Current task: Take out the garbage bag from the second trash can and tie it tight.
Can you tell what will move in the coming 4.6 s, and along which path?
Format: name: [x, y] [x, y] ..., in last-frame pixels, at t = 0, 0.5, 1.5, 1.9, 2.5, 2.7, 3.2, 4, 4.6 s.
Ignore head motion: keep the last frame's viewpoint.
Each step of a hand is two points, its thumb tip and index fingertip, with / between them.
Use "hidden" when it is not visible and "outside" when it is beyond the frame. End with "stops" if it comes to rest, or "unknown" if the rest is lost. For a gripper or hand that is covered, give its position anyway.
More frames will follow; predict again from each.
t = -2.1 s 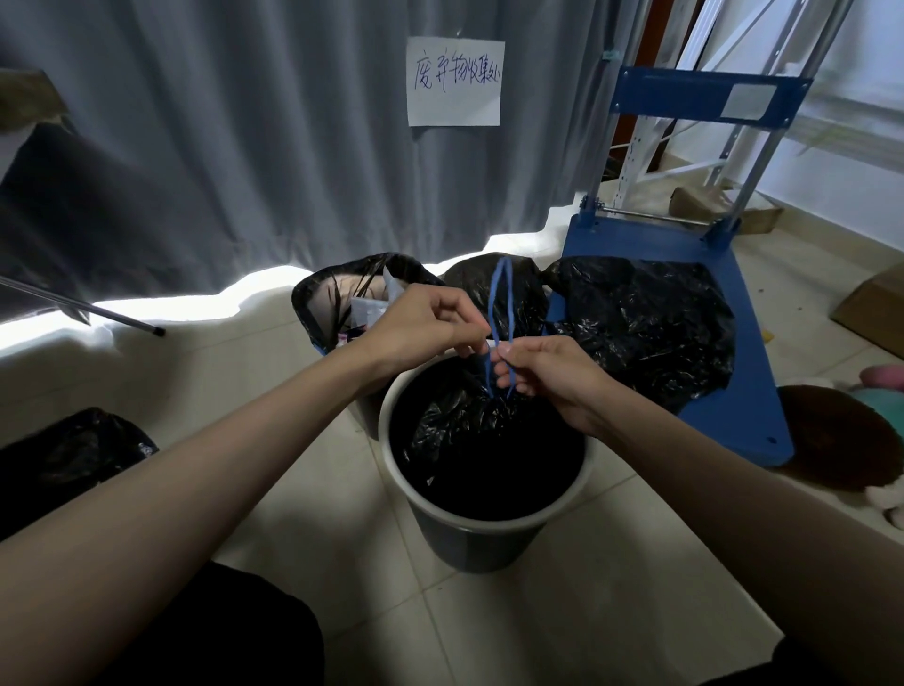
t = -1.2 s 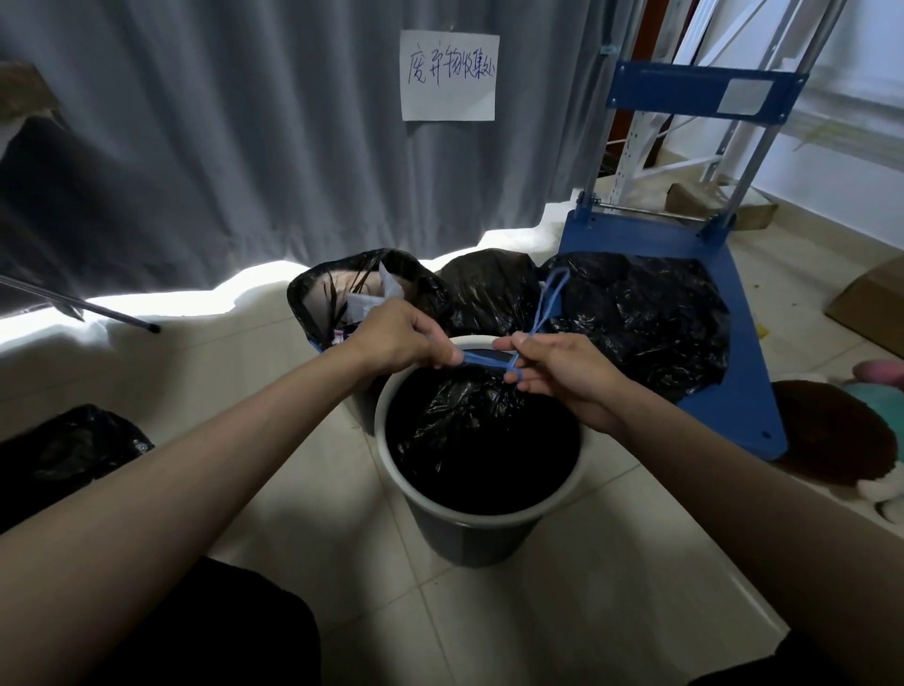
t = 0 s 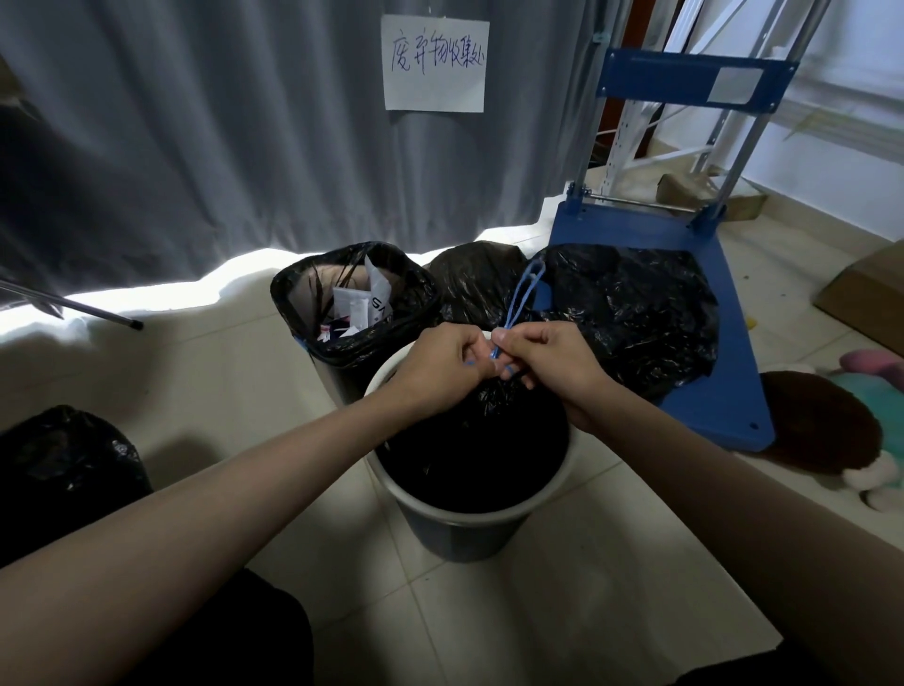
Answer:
filled black garbage bag with blue drawstring: [473, 434] [475, 439] [467, 430] [466, 432] [457, 435] [460, 435] [463, 440] [460, 380] [444, 323]
left hand: [498, 366]/[485, 371] [506, 372]/[505, 371] [466, 364]/[468, 367] [463, 364]/[462, 360] [473, 352]/[468, 349] [476, 356]/[474, 357] [480, 402]/[444, 387] [459, 289]/[472, 283] [422, 154]/[445, 141]
right hand: [495, 333]/[490, 354] [495, 346]/[492, 354] [473, 372]/[482, 372] [495, 381]/[491, 384] [472, 423]/[487, 405] [478, 417]/[477, 359] [479, 398]/[483, 387] [475, 290]/[479, 280] [443, 144]/[450, 141]

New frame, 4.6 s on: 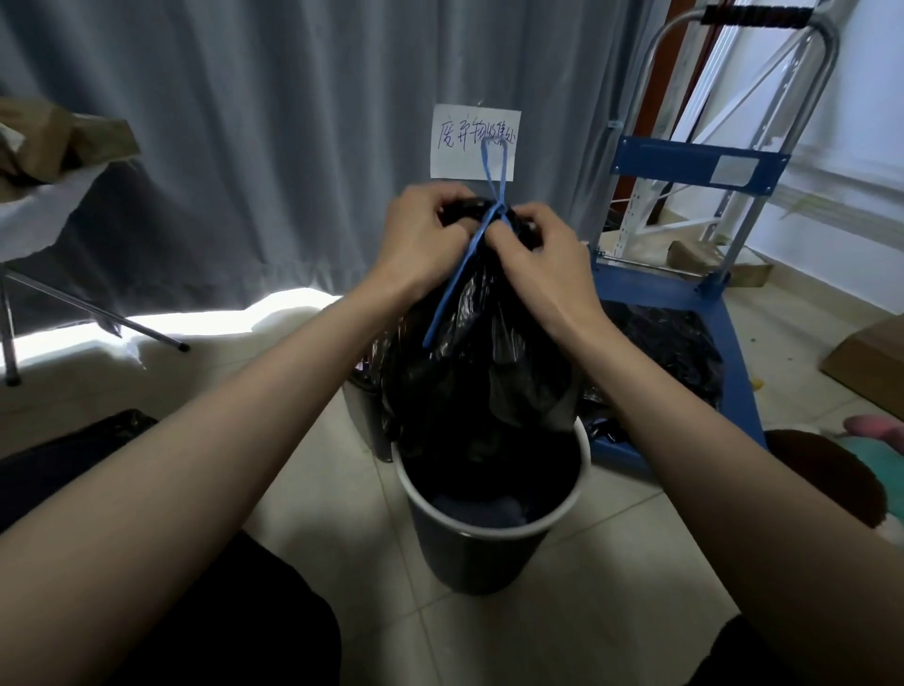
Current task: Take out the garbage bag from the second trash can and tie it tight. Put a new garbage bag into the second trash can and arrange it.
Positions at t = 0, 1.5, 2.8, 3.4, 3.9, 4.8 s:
filled black garbage bag with blue drawstring: [480, 354] [469, 234] [464, 310] stops
empty black garbage bag: [661, 356] [661, 356] [698, 274] [705, 310] [897, 190] hidden
left hand: [470, 224]/[488, 215] [466, 198]/[469, 198] [615, 358]/[604, 337] [617, 403]/[611, 393] [640, 315]/[635, 313] [596, 180]/[604, 175]
right hand: [489, 219]/[493, 216] [488, 210]/[479, 199] [655, 377]/[653, 355] [668, 405]/[661, 399] [689, 284]/[685, 282] [661, 236]/[660, 217]

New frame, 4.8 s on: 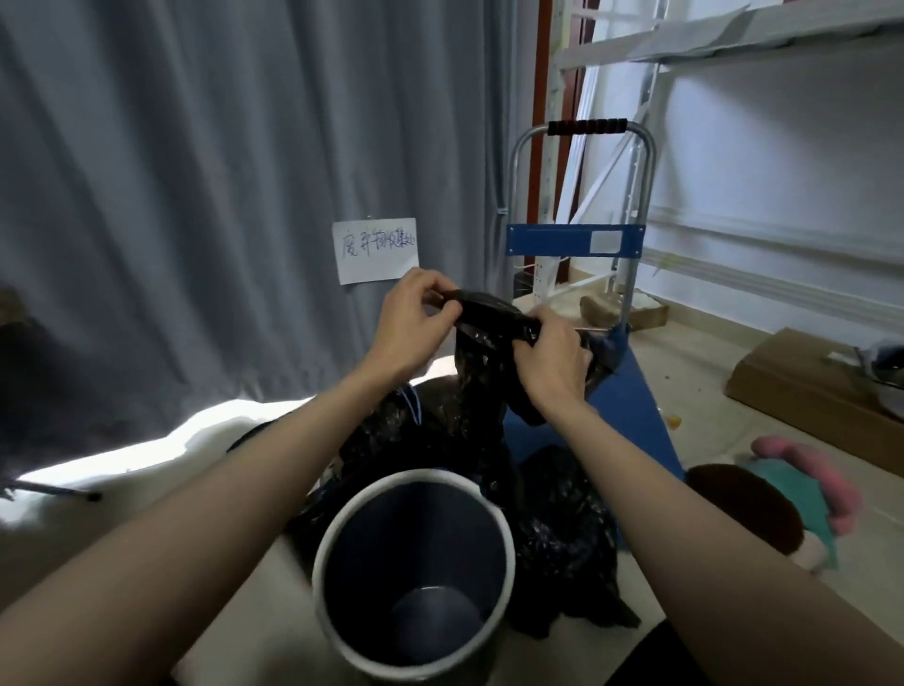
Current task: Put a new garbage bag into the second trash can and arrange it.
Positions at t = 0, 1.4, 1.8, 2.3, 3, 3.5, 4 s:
empty black garbage bag: [487, 375] [332, 453] [351, 455] [346, 458] [387, 508] [403, 546] [408, 560]
left hand: [453, 305]/[458, 301] [329, 350]/[342, 343] [357, 381]/[368, 314] [346, 339]/[353, 329] [406, 438]/[424, 418] [351, 478]/[351, 430] [374, 513]/[391, 476]
right hand: [524, 338]/[521, 320] [431, 457]/[429, 403] [460, 353]/[441, 347] [398, 363]/[413, 326] [428, 402]/[407, 403] [464, 467]/[469, 440] [432, 504]/[423, 475]

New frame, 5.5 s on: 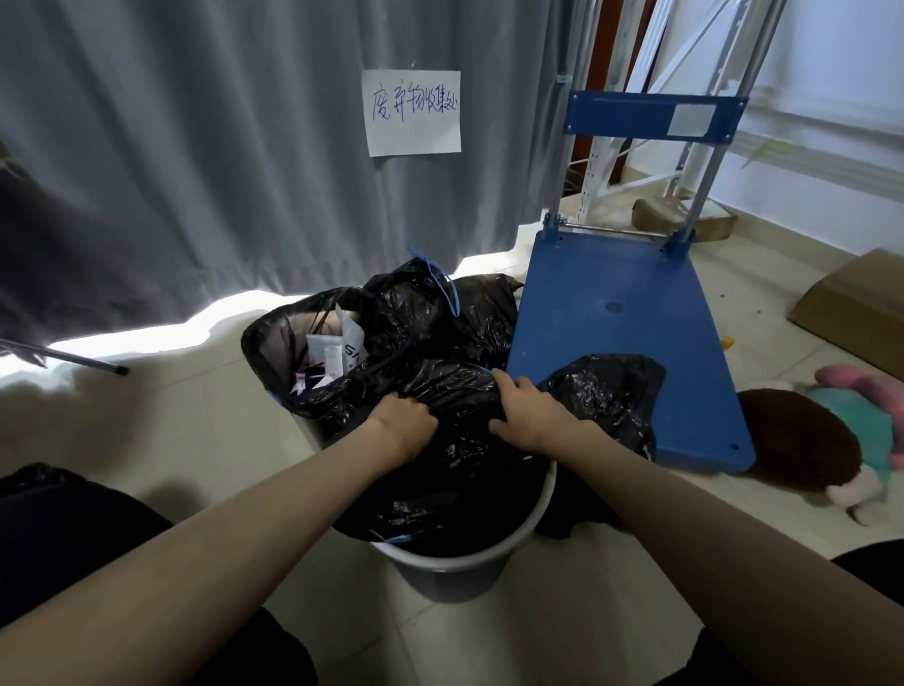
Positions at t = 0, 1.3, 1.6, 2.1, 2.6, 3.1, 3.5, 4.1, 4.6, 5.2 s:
empty black garbage bag: [449, 460] [446, 449] [443, 458] [439, 474] [432, 454] [435, 456] [435, 463] [437, 464] [448, 474] [438, 475]
left hand: [422, 417]/[426, 417] [388, 429]/[405, 413] [380, 413]/[396, 394] [384, 403]/[388, 391] [344, 376]/[357, 358] [354, 403]/[349, 403] [391, 395]/[403, 371] [393, 400]/[379, 372] [326, 448]/[356, 446] [327, 449]/[327, 441]
right hand: [489, 421]/[495, 370] [426, 490]/[431, 466] [467, 472]/[470, 448] [450, 407]/[450, 390] [477, 392]/[468, 371] [453, 397]/[469, 364] [433, 389]/[430, 353] [430, 405]/[451, 362] [400, 468]/[383, 467] [366, 456]/[399, 495]

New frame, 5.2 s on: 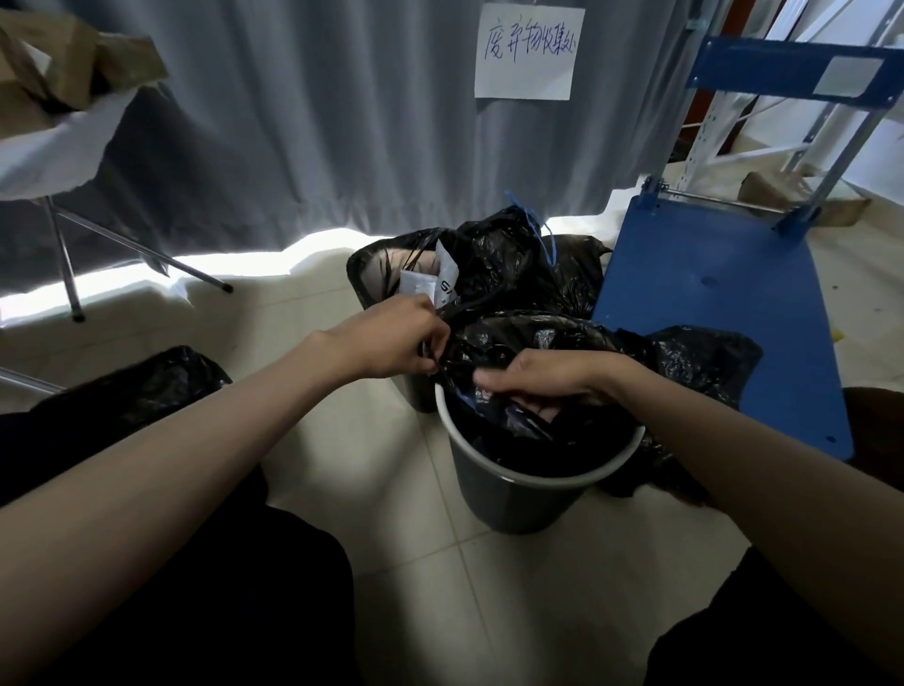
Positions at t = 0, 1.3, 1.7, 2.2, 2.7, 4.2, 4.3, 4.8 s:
left hand: [432, 365]/[433, 358] [419, 374]/[427, 381] [453, 423]/[460, 401] [449, 418]/[448, 411] [461, 386]/[454, 385] [477, 465]/[487, 424] [473, 452]/[479, 414] [546, 484]/[523, 462]
right hand: [472, 374]/[496, 415] [469, 386]/[476, 386] [487, 391]/[490, 397] [534, 425]/[538, 437] [523, 408]/[526, 400] [571, 493]/[579, 468] [579, 493]/[584, 467] [612, 456]/[602, 450]

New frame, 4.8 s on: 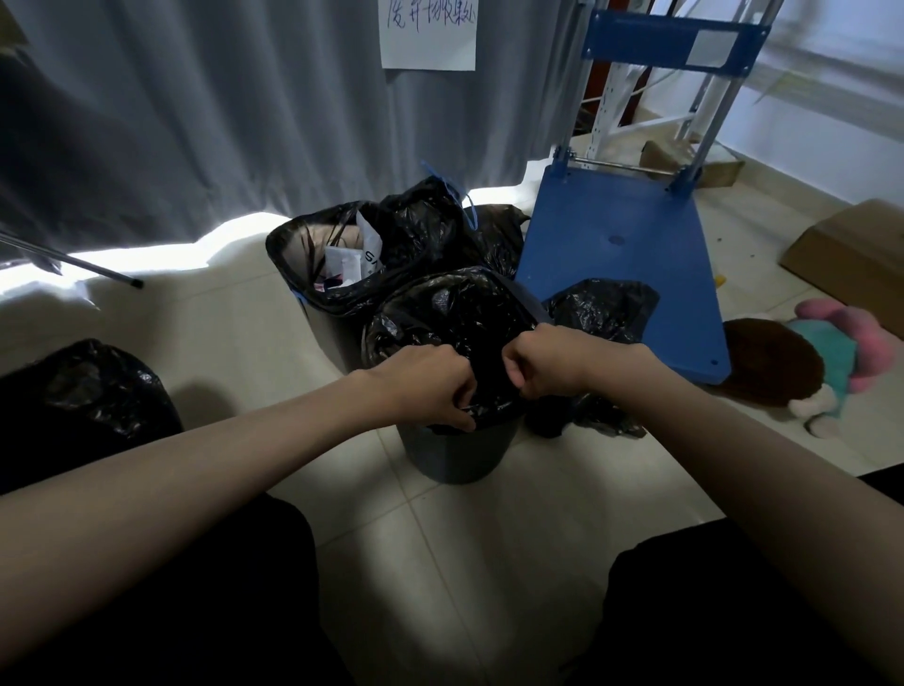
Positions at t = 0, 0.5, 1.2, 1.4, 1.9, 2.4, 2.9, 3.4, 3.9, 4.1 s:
empty black garbage bag: [459, 342] [467, 342] [465, 345] [468, 335] [470, 363] [466, 359] stops
left hand: [474, 421]/[450, 403] [483, 426]/[462, 402] [490, 418]/[478, 402] [524, 405]/[487, 384] [498, 294]/[511, 275] [474, 274]/[472, 272] [482, 268]/[482, 269] [477, 264]/[477, 255] [476, 263]/[464, 266] [459, 264]/[449, 261]
right hand: [529, 389]/[520, 384] [549, 357]/[558, 357] [575, 334]/[564, 339] [567, 316]/[563, 320] [537, 309]/[541, 294] [547, 294]/[542, 302] [544, 285]/[541, 301] [549, 286]/[531, 282] [524, 288]/[536, 311] [515, 289]/[504, 278]

